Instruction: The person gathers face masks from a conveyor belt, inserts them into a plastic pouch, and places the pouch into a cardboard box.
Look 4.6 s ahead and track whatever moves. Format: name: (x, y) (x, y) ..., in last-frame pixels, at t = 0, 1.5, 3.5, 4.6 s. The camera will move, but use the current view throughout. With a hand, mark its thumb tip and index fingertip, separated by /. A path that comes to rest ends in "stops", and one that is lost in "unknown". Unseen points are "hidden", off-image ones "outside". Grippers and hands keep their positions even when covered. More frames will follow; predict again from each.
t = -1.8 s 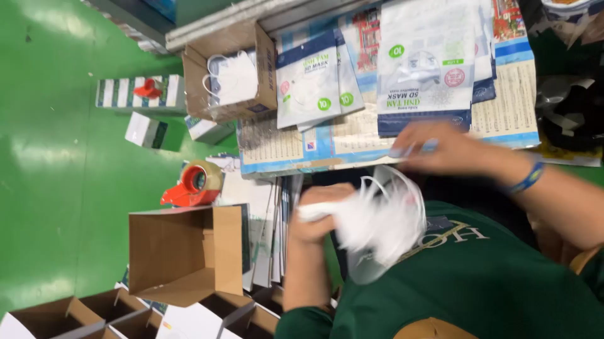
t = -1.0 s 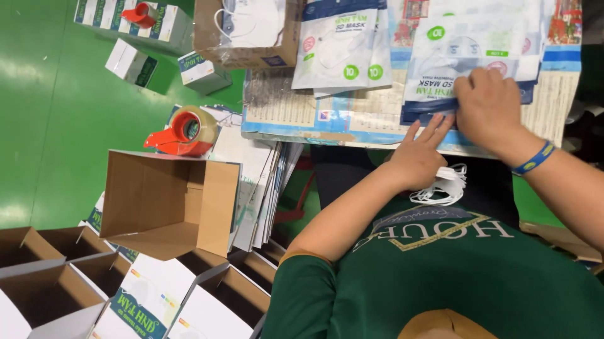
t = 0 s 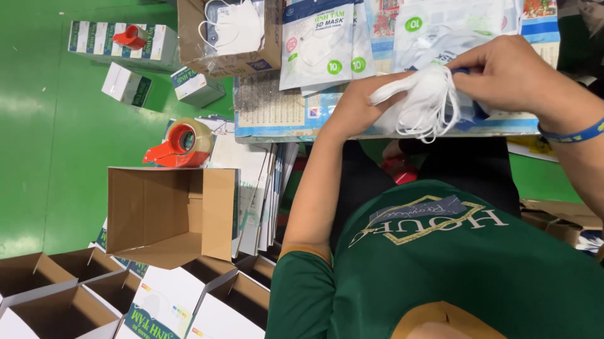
stack of white face masks: (423, 99) (397, 108) hidden hidden
white and blue plastic mask pouch: (453, 61) (457, 75) (384, 118) (327, 26)
left hand: (405, 98)/(411, 76) (402, 97)/(399, 89) (338, 133)/(295, 116) outside
right hand: (452, 86)/(454, 74) (418, 99)/(416, 75) (386, 123)/(383, 112) outside

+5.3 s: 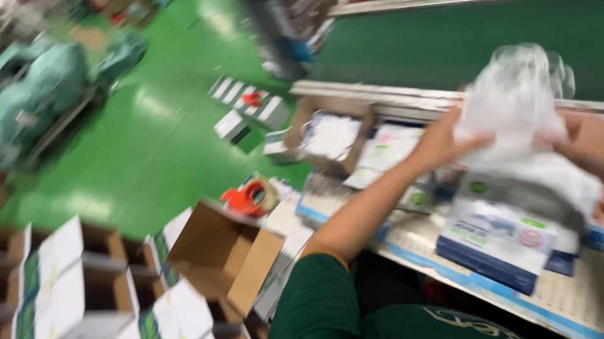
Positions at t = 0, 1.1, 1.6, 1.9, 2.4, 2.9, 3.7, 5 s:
stack of white face masks: (512, 108) hidden hidden hidden (418, 295) (469, 286) (459, 238) hidden
white and blue plastic mask pouch: (498, 229) hidden hidden hidden (435, 190) (499, 191) (520, 217) outside

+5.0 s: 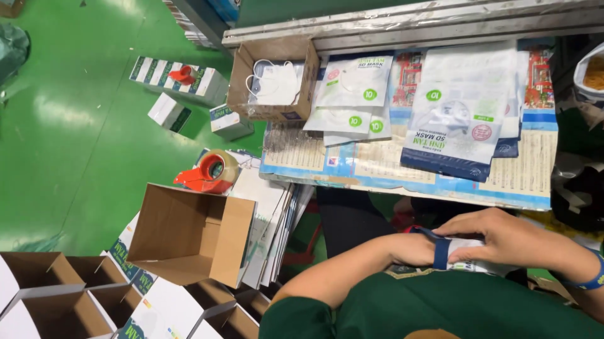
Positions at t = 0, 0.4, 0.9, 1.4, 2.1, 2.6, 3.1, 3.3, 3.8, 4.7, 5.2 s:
stack of white face masks: hidden hidden hidden hidden hidden hidden hidden outside outside (376, 135) (372, 152)
white and blue plastic mask pouch: (467, 256) (456, 232) (418, 155) (347, 92) (363, 104) (344, 76) stops
stack of filled mask pouches: (347, 122) (347, 122) (347, 122) (347, 122) (365, 120) (349, 82) stops
left hand: (453, 263)/(463, 261) (436, 222)/(428, 193) (388, 119)/(386, 119) (367, 124)/(349, 97) (353, 140)/(371, 109) (349, 152)/(349, 124) (346, 150)/(341, 138) (362, 121)/(358, 104) outside (377, 149)/(339, 99) (365, 153)/(362, 146)
right hand: (450, 266)/(433, 232) (454, 222)/(448, 211) (446, 113)/(451, 126) (378, 80)/(383, 88) (387, 114)/(398, 98) (392, 94)/(402, 71) unknown

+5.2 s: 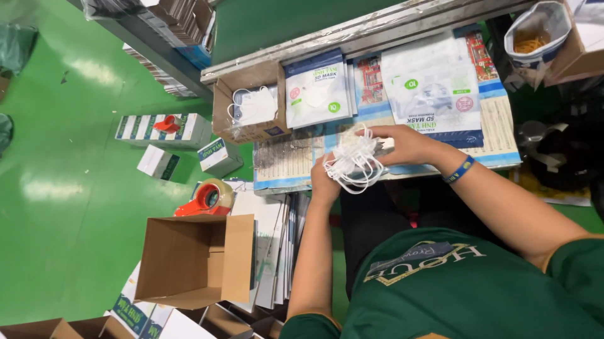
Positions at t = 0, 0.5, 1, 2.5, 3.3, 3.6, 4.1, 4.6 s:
stack of white face masks: (355, 160) (365, 158) (357, 152) (453, 199) (406, 151) (373, 155) hidden hidden
white and blue plastic mask pouch: (436, 94) (436, 94) (436, 94) (430, 107) (428, 103) (415, 118) (445, 223) (428, 199)
left hand: (348, 162)/(345, 156) (350, 161)/(341, 144) (358, 158)/(344, 138) (429, 194)/(434, 185) (394, 146)/(400, 129) (391, 151)/(392, 145) (429, 233)/(430, 236) (403, 196)/(402, 185)
right hand: (371, 166)/(357, 136) (367, 155)/(362, 140) (358, 162)/(357, 145) (441, 150)/(435, 140) (424, 127)/(416, 117) (395, 167)/(385, 139) (421, 219)/(400, 192) (426, 186)/(418, 185)

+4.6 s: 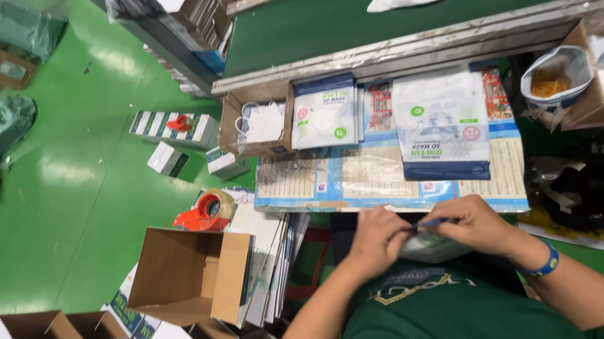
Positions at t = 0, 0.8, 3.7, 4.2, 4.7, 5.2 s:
stack of white face masks: hidden hidden hidden (351, 31) (364, 13) (379, 141)
white and blue plastic mask pouch: (434, 243) (352, 124) hidden hidden hidden hidden
stack of filled mask pouches: (331, 117) hidden (196, 251) (199, 262) (203, 274) (207, 287)
right hand: (433, 228)/(425, 225) (369, 88)/(377, 91) unknown

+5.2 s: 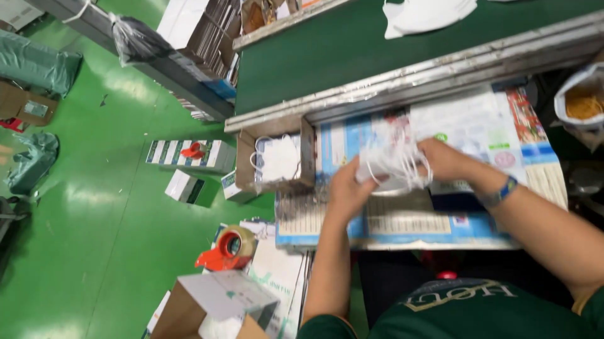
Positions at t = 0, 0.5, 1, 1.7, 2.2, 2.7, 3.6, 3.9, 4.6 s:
stack of white face masks: (394, 165) (385, 223) (402, 278) (477, 272) (478, 276) (421, 225) (408, 235) hidden hidden
white and blue plastic mask pouch: (472, 137) (472, 137) (472, 137) (457, 164) (460, 176) (470, 194) (468, 210) (456, 212) (482, 298)
left hand: (384, 176)/(375, 154) (384, 218)/(370, 196) (369, 240)/(364, 218) (465, 270)/(470, 254) (461, 267)/(468, 254) (414, 218)/(415, 205) (421, 233)/(434, 219) (421, 229)/(442, 221) (443, 279)/(441, 272)
right hand: (402, 177)/(394, 165) (388, 216)/(385, 204) (436, 236)/(424, 222) (481, 201)/(476, 190) (457, 205)/(449, 198) (448, 223)/(439, 205) (433, 253)/(424, 228) (435, 267)/(422, 240) (458, 277)/(453, 264)

